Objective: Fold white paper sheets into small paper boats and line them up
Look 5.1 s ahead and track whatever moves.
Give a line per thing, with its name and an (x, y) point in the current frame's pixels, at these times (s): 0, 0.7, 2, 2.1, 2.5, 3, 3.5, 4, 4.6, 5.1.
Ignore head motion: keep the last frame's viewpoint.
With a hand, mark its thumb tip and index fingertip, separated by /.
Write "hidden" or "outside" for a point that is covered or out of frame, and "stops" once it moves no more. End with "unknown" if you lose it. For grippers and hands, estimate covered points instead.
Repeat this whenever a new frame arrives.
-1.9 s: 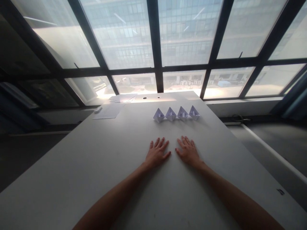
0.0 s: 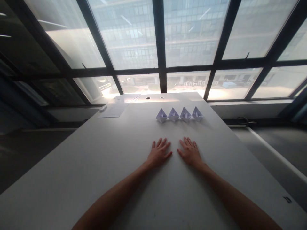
white paper boat: (162, 116) (162, 115) (183, 155) (183, 156) (180, 158) (174, 161) (173, 154) (170, 156) (171, 155) (174, 159)
left hand: (171, 152)/(171, 143) (162, 119)/(159, 114) (170, 152)/(173, 155) (171, 152)/(172, 155) (168, 147)/(173, 147) (172, 149)/(170, 149) (161, 140)/(162, 143) (159, 138)/(158, 139) (167, 143)/(166, 137) (169, 145)/(170, 138)
right hand: (179, 149)/(180, 140) (178, 149)/(180, 140) (192, 136)/(183, 137) (186, 141)/(180, 141) (180, 150)/(178, 151) (178, 151)/(176, 152) (181, 145)/(180, 147) (182, 144)/(182, 145) (183, 144)/(184, 143) (178, 145)/(179, 145)

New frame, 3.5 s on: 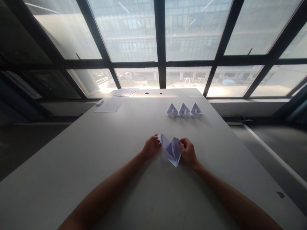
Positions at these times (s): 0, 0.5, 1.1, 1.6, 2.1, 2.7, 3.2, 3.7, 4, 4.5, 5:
white paper boat: (171, 150) (168, 152) (170, 152) (172, 156) (173, 157) (174, 157) (173, 145) (175, 149) (178, 161) (177, 167) (167, 159)
left hand: (159, 136)/(160, 139) (158, 134)/(157, 135) (165, 139)/(164, 134) (167, 142)/(168, 134) (168, 143)/(170, 138) (168, 145)/(169, 142) (162, 139)/(162, 136) (157, 137)/(155, 132) (165, 147)/(170, 138) (173, 167)/(176, 150) (167, 150)/(172, 140)
right hand: (180, 142)/(179, 143) (180, 141)/(181, 141) (181, 141)/(183, 139) (177, 141)/(178, 142) (183, 137)/(180, 140) (180, 143)/(179, 145) (191, 135)/(191, 137) (195, 132)/(195, 134) (190, 135)/(190, 136) (180, 149)/(178, 143) (172, 150)/(172, 139)

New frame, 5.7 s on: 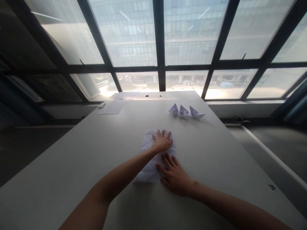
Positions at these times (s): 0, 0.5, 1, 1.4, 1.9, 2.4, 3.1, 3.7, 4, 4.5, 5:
white paper boat: (156, 156) (137, 153) (130, 153) (129, 157) stops
white paper boat: (174, 111) (174, 111) (174, 111) (171, 110) (160, 120) (168, 142) (170, 140) (168, 134) (169, 135) (170, 132) (175, 132)
left hand: (171, 139)/(169, 132) (154, 136)/(153, 129) (161, 129)/(161, 124) (157, 131)/(157, 127) (154, 126)/(153, 120) (169, 136)/(171, 138) (167, 134)/(167, 141) (163, 131)/(160, 140) (163, 131)/(166, 133) (163, 131)/(164, 134) (170, 139)/(168, 129)
right hand: (161, 179)/(156, 164) (156, 178)/(151, 170) (175, 119)/(174, 114) (171, 115)/(172, 110) (165, 129)/(163, 127) (171, 138)/(170, 140) (181, 131)/(182, 134) (175, 134)/(177, 132) (174, 139)/(175, 139) (179, 134)/(180, 136) (184, 131)/(184, 134)

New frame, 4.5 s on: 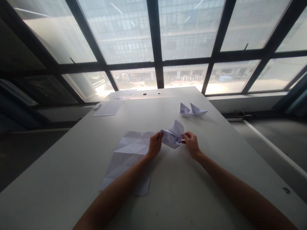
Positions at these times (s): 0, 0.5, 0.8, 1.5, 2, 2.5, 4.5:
white paper boat: (173, 135) (178, 135) (177, 136) (171, 139) (176, 131) (177, 131) (146, 147)
left hand: (164, 132)/(165, 136) (172, 141)/(170, 130) (167, 135)/(168, 137) (162, 131)/(164, 132) (164, 132)/(161, 126) (167, 140)/(163, 125) unknown
right hand: (182, 134)/(183, 137) (187, 131)/(187, 134) (186, 131)/(186, 134) (181, 135)/(182, 137) (188, 131)/(188, 133) (193, 127)/(194, 129) (144, 170)/(140, 169)

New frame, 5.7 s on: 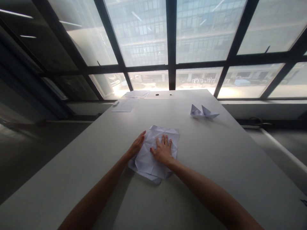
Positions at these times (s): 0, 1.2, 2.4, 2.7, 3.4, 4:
white paper boat: (156, 151) (157, 151) (155, 150) (155, 150) (154, 149) (150, 146)
left hand: (146, 136)/(147, 133) (153, 134)/(151, 134) (163, 137)/(166, 132) (168, 131)/(169, 125) (169, 133)/(171, 127) (173, 132)/(172, 127)
right hand: (151, 149)/(157, 138) (156, 151)/(158, 140) (152, 163)/(154, 151) (147, 179)/(148, 158) (143, 177)/(147, 157) (155, 187)/(152, 173)

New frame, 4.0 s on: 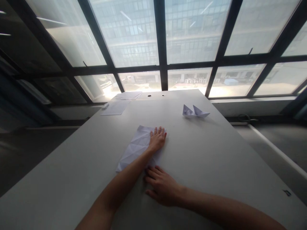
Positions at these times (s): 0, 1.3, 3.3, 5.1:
white paper boat: (187, 111) (189, 112) (176, 144) (181, 134)
left hand: (166, 134)/(164, 129) (170, 133)/(174, 130) (167, 131)/(169, 131) (167, 128)/(167, 127)
right hand: (146, 194)/(144, 179) (191, 118)/(190, 117) (184, 135)/(184, 142) (198, 129)/(196, 132)

